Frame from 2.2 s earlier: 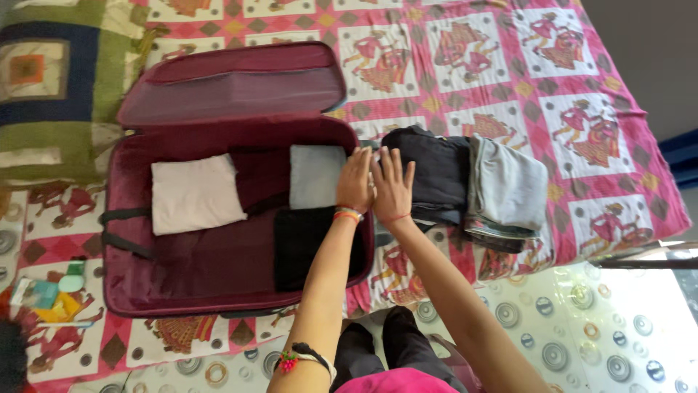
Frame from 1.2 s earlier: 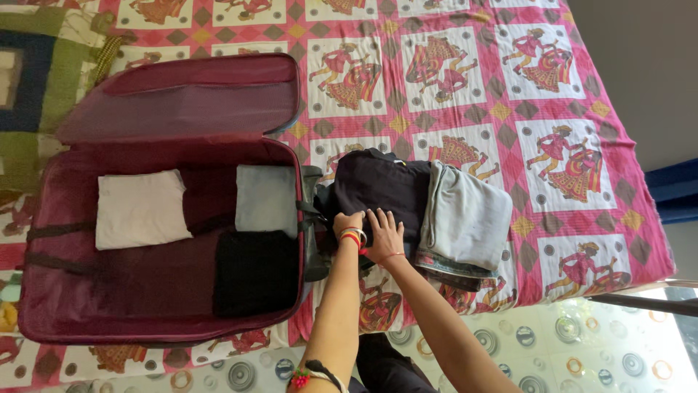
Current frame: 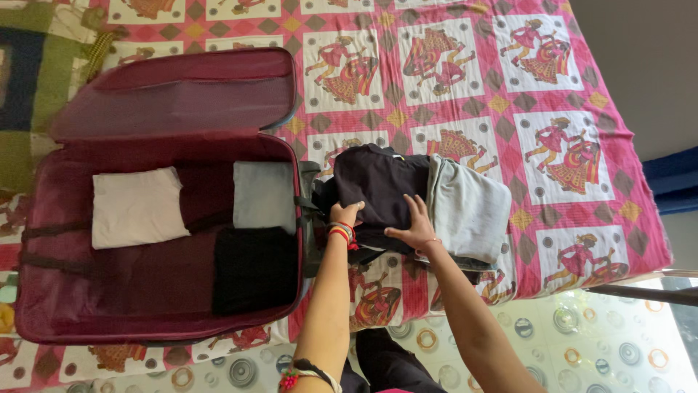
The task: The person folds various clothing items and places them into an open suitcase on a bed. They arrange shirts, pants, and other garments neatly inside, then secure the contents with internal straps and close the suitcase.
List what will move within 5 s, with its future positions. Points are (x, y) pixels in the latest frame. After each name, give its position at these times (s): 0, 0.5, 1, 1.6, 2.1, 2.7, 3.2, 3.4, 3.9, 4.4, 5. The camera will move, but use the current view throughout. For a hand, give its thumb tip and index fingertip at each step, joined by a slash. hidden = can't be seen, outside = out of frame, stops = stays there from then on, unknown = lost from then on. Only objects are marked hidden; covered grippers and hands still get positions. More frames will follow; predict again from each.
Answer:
black knit sweater: (376, 188) (389, 184) (317, 131) (148, 233) (162, 265) (147, 263) stops
charcoal folded garment: hidden hidden (376, 205) (376, 205) (376, 205) (376, 205) (376, 205) (376, 205) (369, 189) (394, 154) (278, 192)
left hand: (362, 203)/(356, 200) (376, 175)/(374, 172) (261, 123)/(269, 117) (90, 209)/(95, 207) (95, 261)/(86, 252) (233, 243)/(237, 233) (344, 196)/(349, 178) (358, 211)/(354, 192) (355, 203)/(352, 210) (365, 150)/(348, 144) (254, 195)/(256, 187)
right hand: (391, 232)/(410, 199) (415, 217)/(418, 193) (383, 167)/(381, 141) (195, 222)/(188, 208) (198, 292)/(184, 285) (250, 264)/(247, 241) (343, 207)/(347, 183) (369, 249)/(372, 210) (355, 250)/(372, 207) (406, 162)/(406, 160) (302, 196)/(316, 170)

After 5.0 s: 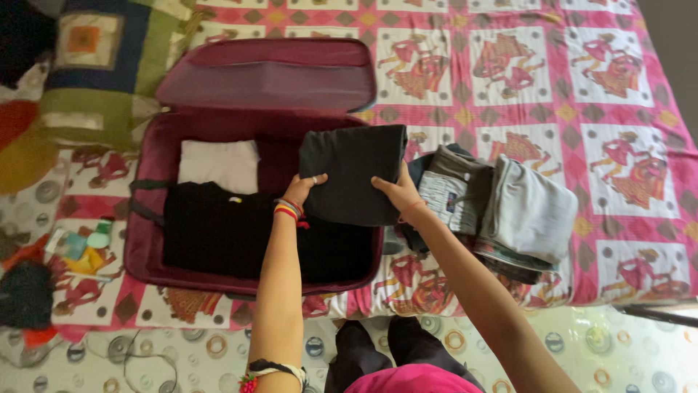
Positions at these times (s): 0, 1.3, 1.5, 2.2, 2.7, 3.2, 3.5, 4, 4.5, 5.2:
charcoal folded garment: (352, 175) (318, 170) stops
brown trousers with pale pocket: (453, 194) (443, 190) (447, 188) (476, 159) (365, 163) (312, 245) (311, 252) (306, 245) stops
light grey jeans: (529, 215) (529, 215) (529, 215) (529, 215) (529, 215) (529, 215) (529, 215) (529, 215) (529, 215) (514, 212)
left hand: (324, 177)/(323, 170) (412, 220)/(398, 209) (419, 221)/(399, 218) (443, 171)/(439, 166) (288, 147)/(304, 139) (285, 252)/(277, 248) (292, 253)/(270, 221) (337, 226)/(332, 200) (435, 201)/(436, 182) (475, 229)/(458, 238)
right hand: (374, 181)/(386, 157) (425, 234)/(433, 214) (425, 238)/(433, 215) (476, 178)/(483, 167) (423, 159)/(416, 151) (355, 227)/(369, 200) (345, 237)/(342, 208) (340, 244)/(338, 214) (434, 210)/(441, 184) (461, 258)/(491, 215)

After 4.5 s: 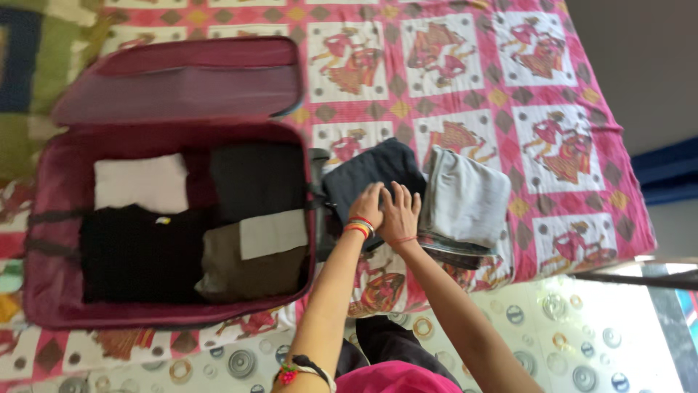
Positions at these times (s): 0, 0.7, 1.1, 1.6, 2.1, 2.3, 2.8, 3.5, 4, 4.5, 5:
light grey jeans: (465, 202) (455, 207) (461, 197) (415, 181) (261, 206) (213, 219) (149, 222) (149, 206) stops
dark purple-grey jeans: hidden hidden hidden hidden (463, 227) (463, 227) (463, 227) (463, 227) (463, 227) (463, 227) (450, 217)
left hand: (382, 203)/(381, 183) (426, 224)/(412, 235) (421, 200)/(412, 202) (363, 162)/(363, 157) (214, 195)/(214, 176) (165, 212)/(166, 206) (138, 233)/(107, 213) (250, 209)/(238, 191) (362, 176)/(362, 168) (420, 243)/(417, 233) (431, 237)/(413, 232)
right hand: (380, 214)/(383, 188) (413, 257)/(437, 211) (448, 211)/(456, 191) (474, 164)/(461, 159) (313, 189)/(307, 189) (256, 195)/(256, 198) (184, 206)/(191, 172) (250, 222)/(242, 193) (364, 194)/(374, 171) (423, 244)/(433, 216) (429, 243)/(431, 214)

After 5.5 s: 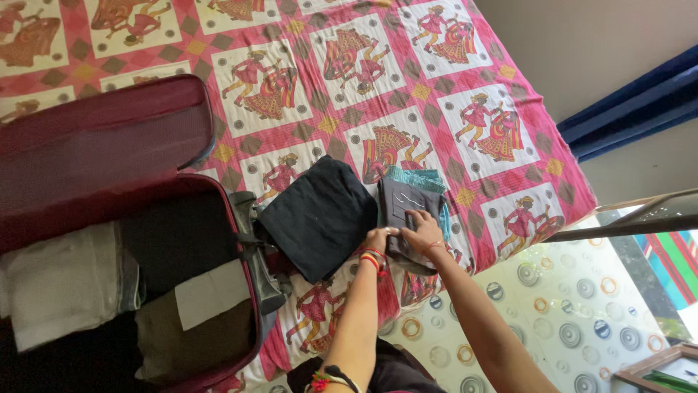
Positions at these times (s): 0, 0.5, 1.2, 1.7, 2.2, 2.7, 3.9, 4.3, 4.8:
dark purple-grey jeans: (412, 218) (350, 199) (152, 288) (86, 379) (82, 369) stops
turquoise dotted shorts: (419, 179) (419, 179) (419, 179) (419, 179) (419, 179) (419, 179) (397, 203) (402, 200) (369, 184)
left hand: (393, 227)/(395, 229) (321, 207)/(325, 191) (151, 282)/(150, 279) (108, 379)/outside (173, 333)/(137, 319) (230, 258)/(209, 240) (385, 238)/(354, 230) (385, 230)/(376, 232) (353, 203)/(366, 205)
right hand: (401, 229)/(411, 210) (368, 209)/(372, 202) (188, 278)/(171, 241) (137, 343)/(107, 338) (179, 344)/(153, 334) (221, 265)/(203, 243) (379, 242)/(383, 213) (385, 245)/(389, 213) (370, 216)/(371, 195)

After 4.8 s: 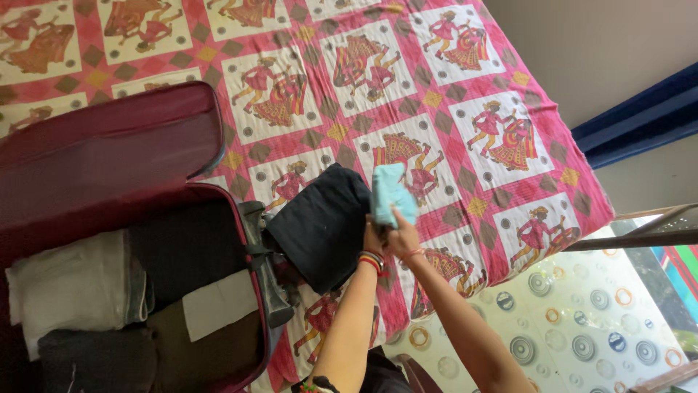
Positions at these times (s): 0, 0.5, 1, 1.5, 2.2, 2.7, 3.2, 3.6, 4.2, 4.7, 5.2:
turquoise dotted shorts: (392, 194) (329, 202) (207, 260) (99, 287) (71, 292) stops
dark navy folded garment: (322, 226) (322, 226) (322, 226) (322, 226) (322, 226) (322, 226) (315, 220) (321, 215) (301, 217) (172, 267) (140, 284)
left hand: (373, 212)/(385, 215) (304, 199)/(326, 193) (158, 256)/(193, 243) (67, 311)/(43, 300) (220, 239)/(210, 225) (312, 232)/(292, 218) (307, 240)/(284, 250) (315, 235)/(309, 225) (261, 217)/(270, 195) (143, 268)/(138, 253) (114, 286)/(72, 268)
right hand: (390, 227)/(392, 205) (355, 205)/(378, 189) (222, 255)/(227, 238) (129, 276)/(139, 241) (225, 243)/(215, 216) (321, 233)/(322, 206) (339, 245)/(336, 222) (344, 227)/(345, 213) (362, 188)/(349, 189) (230, 234)/(235, 222) (202, 253)/(220, 233)

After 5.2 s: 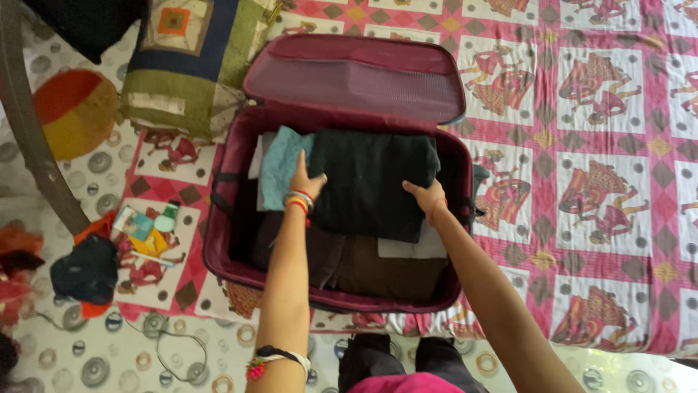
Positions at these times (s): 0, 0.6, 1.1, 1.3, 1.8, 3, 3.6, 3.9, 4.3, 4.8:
dark navy folded garment: (373, 183) (366, 169) stops
black suitcase strap with buckle: (469, 209) (469, 209) (469, 209) (469, 209) (469, 209) (476, 186) (408, 180) (386, 181) (407, 203) (395, 189)
left hand: (326, 176)/(303, 147) (366, 202)/(351, 165) (367, 200)/(352, 162) (366, 203)/(352, 164) (366, 205)/(350, 171) (466, 202)/(465, 180) (406, 173)/(403, 176) (379, 171)/(377, 171) (391, 190)/(395, 194) (383, 178)/(389, 168)
right hand: (405, 184)/(417, 175) (367, 221)/(382, 175) (366, 217)/(384, 173) (365, 218)/(384, 174) (369, 216)/(382, 186) (476, 178)/(477, 183) (432, 163)/(427, 157) (422, 189)/(419, 177) (408, 204)/(400, 199) (395, 190)/(393, 195)

